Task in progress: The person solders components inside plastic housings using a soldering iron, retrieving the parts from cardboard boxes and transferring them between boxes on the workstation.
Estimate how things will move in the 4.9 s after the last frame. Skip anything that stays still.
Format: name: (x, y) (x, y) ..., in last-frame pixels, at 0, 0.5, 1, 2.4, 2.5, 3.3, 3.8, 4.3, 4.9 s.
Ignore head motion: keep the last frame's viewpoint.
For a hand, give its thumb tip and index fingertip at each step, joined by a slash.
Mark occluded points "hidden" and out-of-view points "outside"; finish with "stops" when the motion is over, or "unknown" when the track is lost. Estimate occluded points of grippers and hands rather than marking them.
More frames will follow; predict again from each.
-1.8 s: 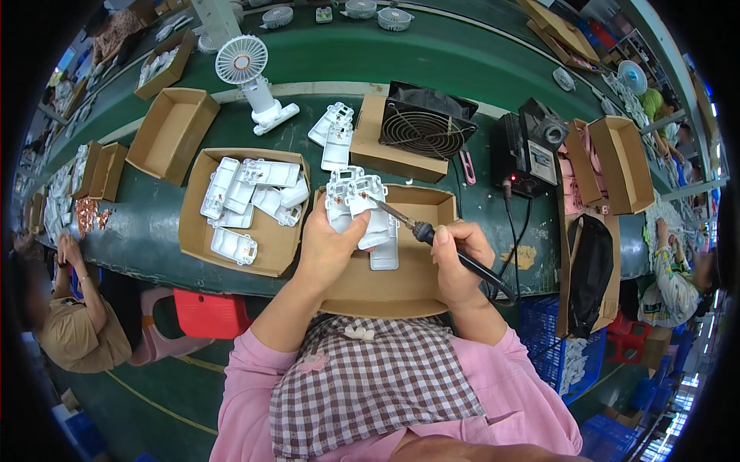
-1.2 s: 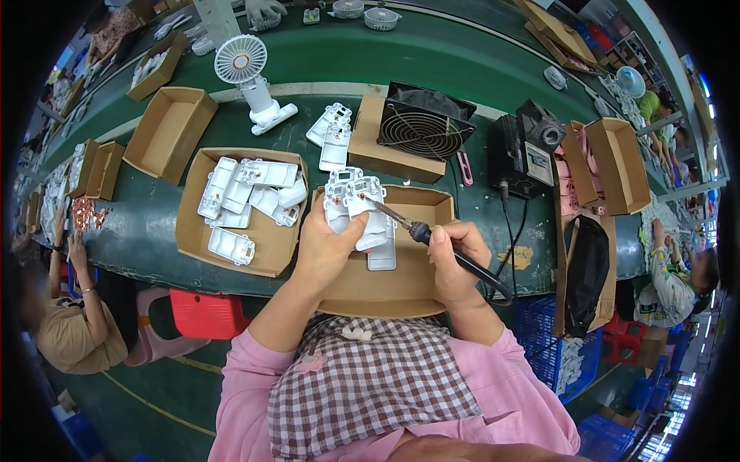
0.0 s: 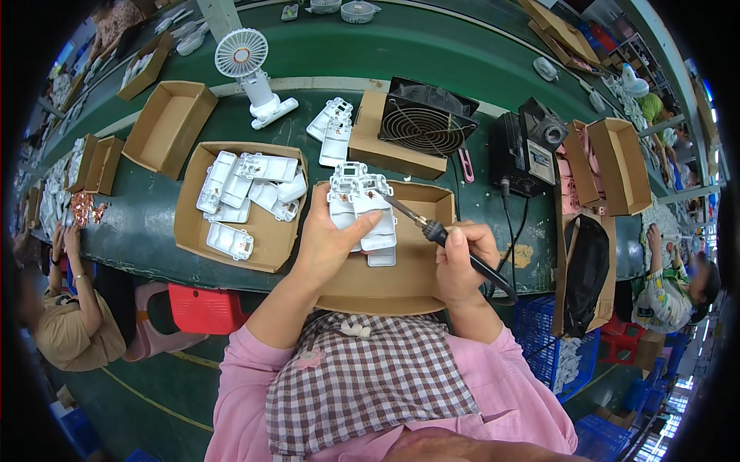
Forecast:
soldering iron: (436, 232) (419, 234) (413, 235) (414, 233) (424, 235) (415, 231) (413, 229) (417, 229) (439, 232)
small bunch of white plastic housings: (353, 199) (355, 204) (355, 205) (361, 210) (362, 210) (356, 209) (356, 209) (362, 212) (366, 211)
white plastic housing: (375, 213) (422, 233) stops
left hand: (371, 212)/(356, 189) (352, 207)/(357, 189) (354, 208)/(357, 190) (359, 212)/(364, 196) (360, 212)/(365, 195) (358, 207)/(362, 204) (357, 207)/(362, 203) (360, 211)/(363, 205) (365, 212)/(364, 202)
right hand: (452, 232)/(453, 237) (431, 234)/(435, 237) (425, 233)/(428, 236) (425, 233)/(430, 237) (437, 233)/(440, 236) (427, 228)/(431, 233) (424, 228)/(429, 233) (427, 227)/(432, 231) (455, 230)/(457, 238)

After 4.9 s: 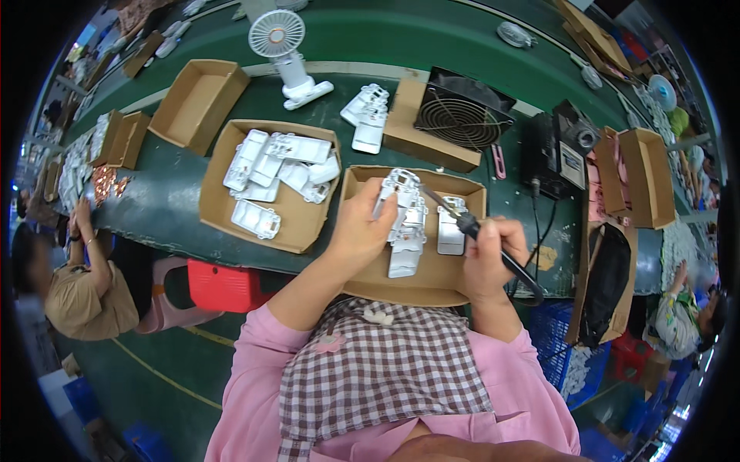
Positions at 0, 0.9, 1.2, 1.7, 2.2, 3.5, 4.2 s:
soldering iron: (468, 225) (455, 222) (452, 224) (453, 225) (452, 226) (460, 224) (463, 223)
small bunch of white plastic housings: (395, 199) (376, 223) stops
thick stack of white plastic housings: hidden (230, 140) (234, 156) (237, 165) (256, 154) (232, 200) (206, 143)
left hand: (395, 199)/(394, 190) (223, 139)/(218, 122) (219, 160)/(207, 159) (239, 175)/(223, 172) (267, 167)/(256, 154) (230, 214)/(227, 181) (220, 150)/(215, 140)
right hand: (484, 225)/(485, 233) (467, 221)/(471, 227) (466, 223)/(470, 229) (466, 222)/(469, 229) (466, 223)/(469, 230) (478, 220)/(481, 232) (479, 217)/(481, 230)

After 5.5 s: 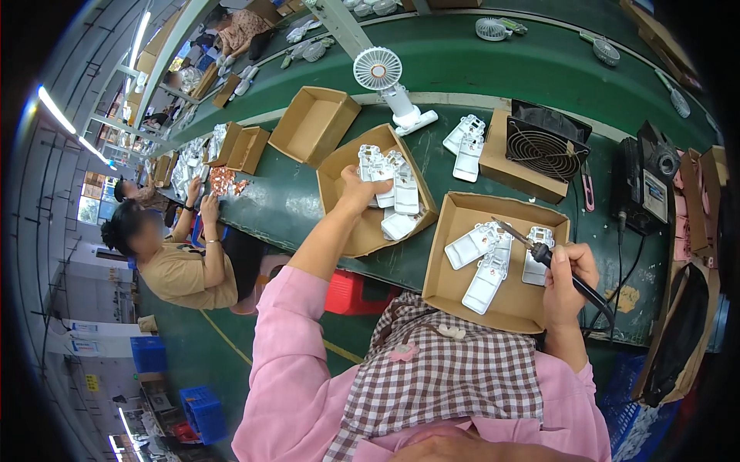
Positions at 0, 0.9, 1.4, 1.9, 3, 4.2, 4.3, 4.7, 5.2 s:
soldering iron: (542, 254) (546, 252) (545, 251) (551, 250) (530, 252) (530, 252) (530, 252) (528, 249) (548, 259)
thick stack of white plastic housings: (377, 173) (375, 180) (379, 178) (369, 185) (478, 209) stops
left hand: (389, 178)/(373, 170) (376, 204)/(363, 162) (377, 198)/(362, 160) (373, 201)/(394, 170) (487, 227)/(484, 194) (491, 231)/(484, 193) (491, 231)/(484, 193) (491, 231)/(484, 195) (482, 214)/(497, 208)
right hand: (558, 249)/(559, 259) (560, 249)/(562, 260) (563, 247)/(563, 257) (569, 248)/(568, 258) (541, 255)/(545, 257) (540, 255)/(544, 257) (540, 255)/(544, 257) (539, 253)/(543, 257) (563, 264)/(563, 267)

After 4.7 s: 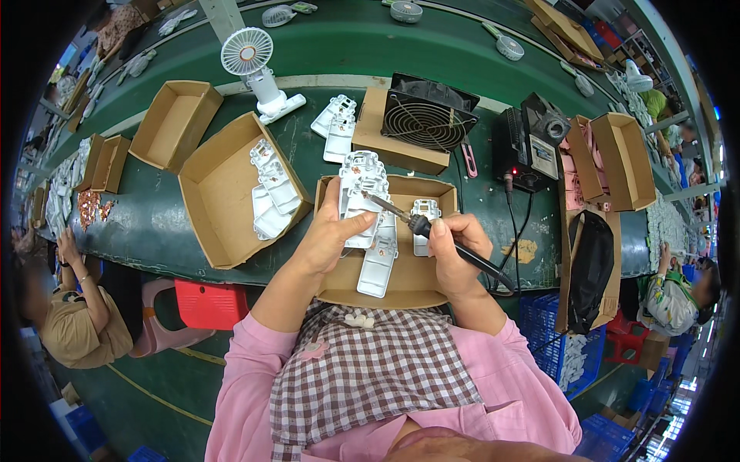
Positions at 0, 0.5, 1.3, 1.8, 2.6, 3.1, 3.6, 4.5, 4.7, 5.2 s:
soldering iron: (421, 225) (445, 232) (453, 238) (432, 228) (434, 226) (431, 225) (436, 225) (424, 229) stops
left hand: (376, 213)/(362, 177) (364, 197)/(379, 188) (368, 206)/(352, 166) (373, 206)/(352, 172) (374, 208)/(353, 173) (376, 212)/(357, 176) (377, 212)/(357, 176) (364, 200)/(364, 185) stops
right hand: (434, 227)/(438, 230) (464, 234)/(462, 237) (470, 245)/(469, 240) (444, 229)/(447, 232) (446, 226)/(449, 230) (444, 226)/(447, 229) (452, 227)/(453, 231) (437, 229)/(442, 233) stops

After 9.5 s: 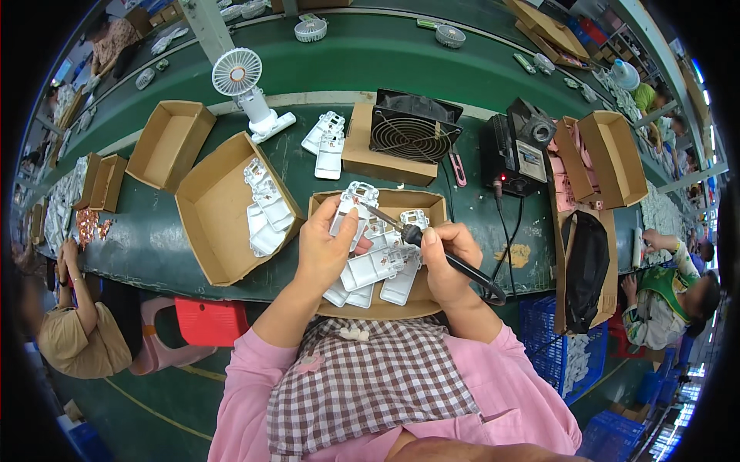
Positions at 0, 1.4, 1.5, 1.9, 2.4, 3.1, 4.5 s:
soldering iron: (413, 236) (411, 234) (411, 235) (426, 238) stops
thick stack of white plastic housings: (355, 210) (357, 215) (358, 215) (358, 213) (332, 232) stops
left hand: (356, 211)/(360, 206) (360, 215)/(364, 209) (360, 215)/(364, 208) (359, 216)/(364, 212) (272, 206)/(252, 212) (263, 221)/(254, 224) (270, 229)/(264, 194)
right hand: (425, 236)/(430, 239) (424, 235)/(428, 238) (424, 235)/(428, 238) (438, 237)/(441, 240) (443, 231)/(446, 241) stops

